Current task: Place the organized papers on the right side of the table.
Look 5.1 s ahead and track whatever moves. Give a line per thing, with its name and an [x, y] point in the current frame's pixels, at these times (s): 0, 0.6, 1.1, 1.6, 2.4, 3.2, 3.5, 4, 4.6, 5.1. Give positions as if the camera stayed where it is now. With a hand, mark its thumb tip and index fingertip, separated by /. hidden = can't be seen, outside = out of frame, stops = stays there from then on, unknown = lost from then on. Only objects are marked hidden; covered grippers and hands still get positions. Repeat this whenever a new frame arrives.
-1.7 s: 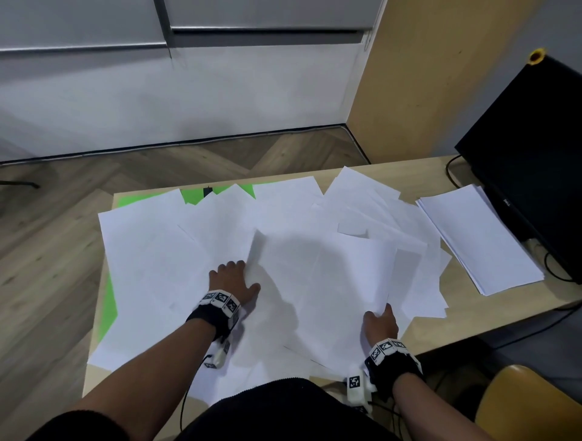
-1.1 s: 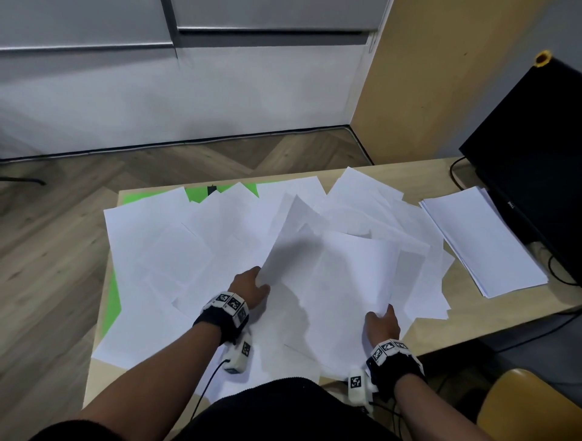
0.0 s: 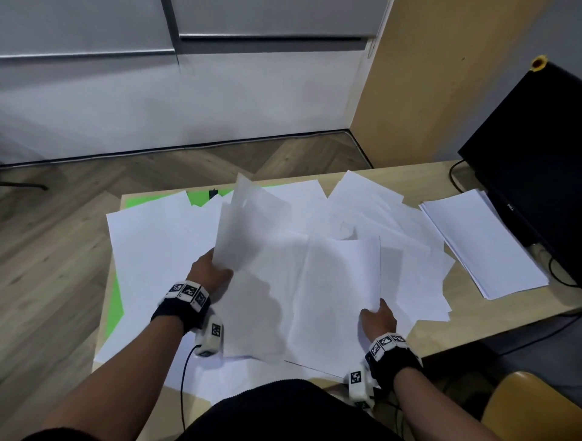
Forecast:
sheaf of white paper sheets: [298, 286] [312, 301] [324, 295] [321, 249] [319, 239] [316, 230] [313, 230] [314, 226] [307, 233] [309, 234]
left hand: [229, 272]/[228, 258] [264, 283]/[256, 266] [293, 295]/[285, 281] [279, 250]/[280, 232] [281, 227]/[281, 208] [274, 231]/[273, 217] [272, 241]/[276, 226] [273, 221]/[274, 205] [265, 182]/[263, 194] [255, 176]/[262, 193]
right hand: [367, 315]/[368, 305] [363, 300]/[376, 298] [342, 318]/[347, 299] [338, 282]/[341, 275] [346, 242]/[370, 223] [343, 244]/[360, 228] [333, 248]/[341, 236] [339, 231]/[352, 218] [339, 231]/[350, 214] [338, 237]/[344, 229]

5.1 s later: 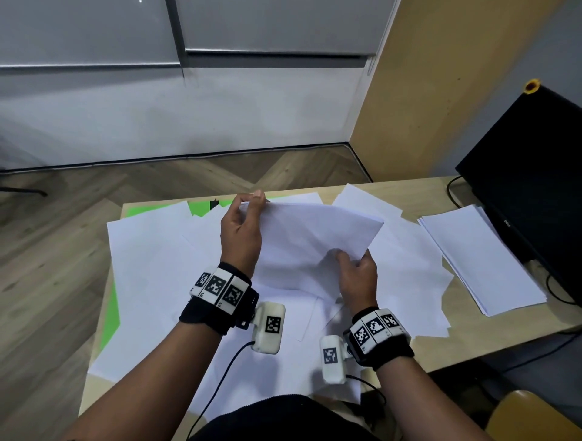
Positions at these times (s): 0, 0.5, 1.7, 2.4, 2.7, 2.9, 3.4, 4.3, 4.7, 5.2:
sheaf of white paper sheets: [309, 247] [317, 273] [478, 262] hidden hidden hidden hidden hidden hidden hidden
neat stack of white paper: [481, 259] [481, 259] hidden [489, 253] [483, 257] [486, 261] [484, 249] [514, 223] [523, 220] [493, 218]
left hand: [257, 190]/[264, 207] [288, 258]/[278, 238] [465, 278]/[457, 271] [472, 263]/[460, 260] [466, 259]/[437, 257] [463, 258]/[438, 263] [450, 265]/[425, 268] [472, 232]/[452, 215] [473, 219]/[458, 206] [453, 231]/[437, 219]
right hand: [338, 251]/[343, 243] [351, 268]/[349, 266] [521, 273]/[518, 263] [517, 267]/[518, 258] [508, 266]/[512, 266] [507, 268]/[506, 277] [515, 261]/[508, 252] [505, 244]/[506, 233] [518, 231]/[511, 220] [485, 235]/[488, 226]

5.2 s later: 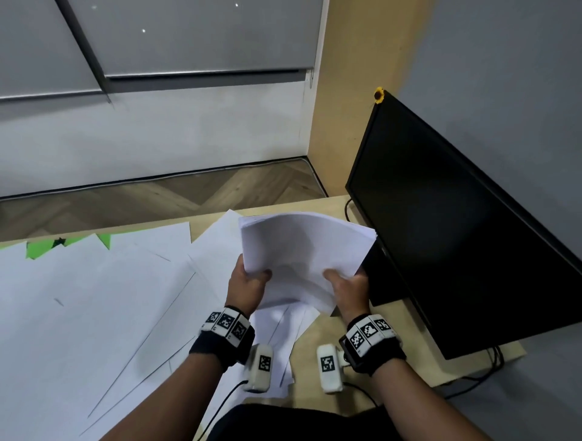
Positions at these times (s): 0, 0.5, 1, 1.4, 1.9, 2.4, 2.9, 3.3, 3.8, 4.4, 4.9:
left hand: [269, 273]/[263, 257] [272, 266]/[266, 247] [264, 213]/[260, 219] [260, 215]/[260, 219] [260, 211]/[259, 220] [251, 209]/[258, 219] [252, 206]/[258, 219] [255, 205]/[261, 223] [273, 255]/[275, 239] [273, 249]/[274, 243] [268, 272]/[267, 267]
right hand: [323, 273]/[332, 262] [329, 265]/[335, 250] [332, 263]/[338, 248] [334, 257]/[340, 244] [345, 240]/[349, 220] [348, 237]/[359, 213] [349, 232]/[364, 209] [351, 235]/[356, 223] [346, 238]/[370, 211] [338, 246]/[343, 236] [327, 262]/[333, 249]

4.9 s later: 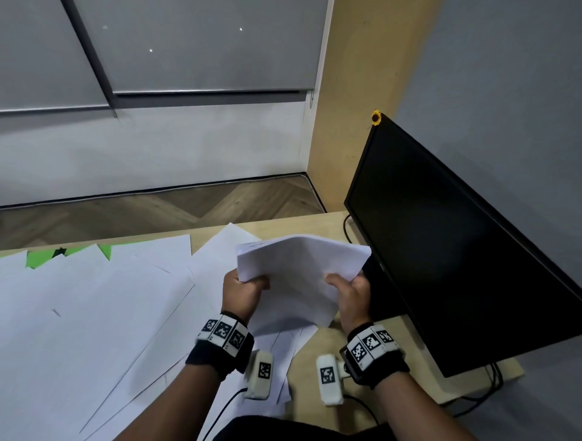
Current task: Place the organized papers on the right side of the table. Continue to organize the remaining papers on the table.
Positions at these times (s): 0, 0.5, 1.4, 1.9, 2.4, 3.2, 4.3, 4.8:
neat stack of white paper: [298, 280] [296, 281] [284, 337] [301, 324] [336, 311] [364, 322] [371, 318] [373, 323]
left hand: [269, 284]/[267, 279] [272, 293]/[268, 291] [260, 347]/[246, 343] [281, 352]/[277, 344] [319, 337]/[314, 329] [332, 327]/[326, 321] [257, 330]/[263, 324] [147, 356]/[104, 340]
right hand: [327, 275]/[332, 263] [320, 293]/[324, 282] [301, 368]/[311, 355] [320, 351]/[324, 337] [382, 347]/[382, 349] [413, 372]/[413, 377] [377, 350]/[383, 358] [274, 357]/[299, 347]

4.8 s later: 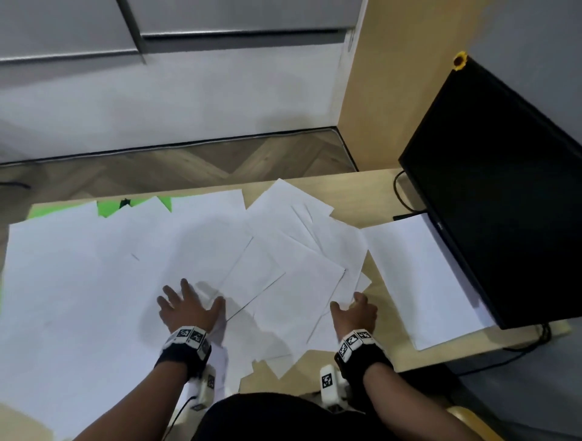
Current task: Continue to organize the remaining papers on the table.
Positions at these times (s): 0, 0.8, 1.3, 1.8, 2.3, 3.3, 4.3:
sheaf of white paper sheets: [259, 286] [237, 296] [225, 290] [233, 287] [246, 299] [252, 315] [246, 288]
left hand: [220, 298]/[181, 282] [167, 298]/[137, 285] [160, 302]/[134, 291] [160, 297]/[154, 291] [183, 313]/[184, 304] [203, 312]/[197, 311] [201, 309]/[193, 304]
right hand: [333, 304]/[353, 297] [281, 328]/[309, 312] [261, 324]/[275, 320] [291, 309]/[294, 310] [283, 339]/[289, 334] [271, 341]/[281, 333] [271, 325]/[276, 336]

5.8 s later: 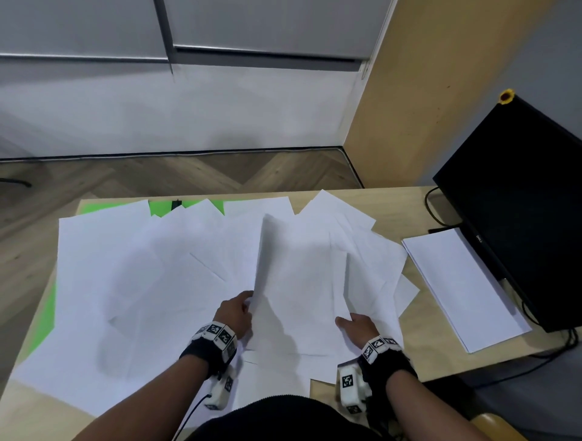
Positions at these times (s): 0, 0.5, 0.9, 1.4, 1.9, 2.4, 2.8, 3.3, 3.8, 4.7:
sheaf of white paper sheets: [298, 293] [311, 310] [310, 317] [298, 320] [289, 321] [297, 299] [311, 247] [305, 256] [297, 253] [291, 252]
left hand: [245, 312]/[255, 293] [246, 336]/[238, 296] [237, 344]/[226, 318] [222, 292]/[214, 290] [261, 291]/[251, 304] [273, 296]/[255, 290] [267, 252]/[267, 245] [266, 260]/[266, 243] [257, 256]/[262, 244] [254, 273]/[255, 265]
right hand: [338, 319]/[338, 325] [335, 330]/[338, 327] [337, 333]/[338, 326] [335, 338]/[336, 332] [307, 342]/[308, 333] [318, 338]/[327, 330] [326, 293]/[333, 289] [319, 270]/[331, 257] [323, 260]/[337, 241] [320, 274]/[321, 256]

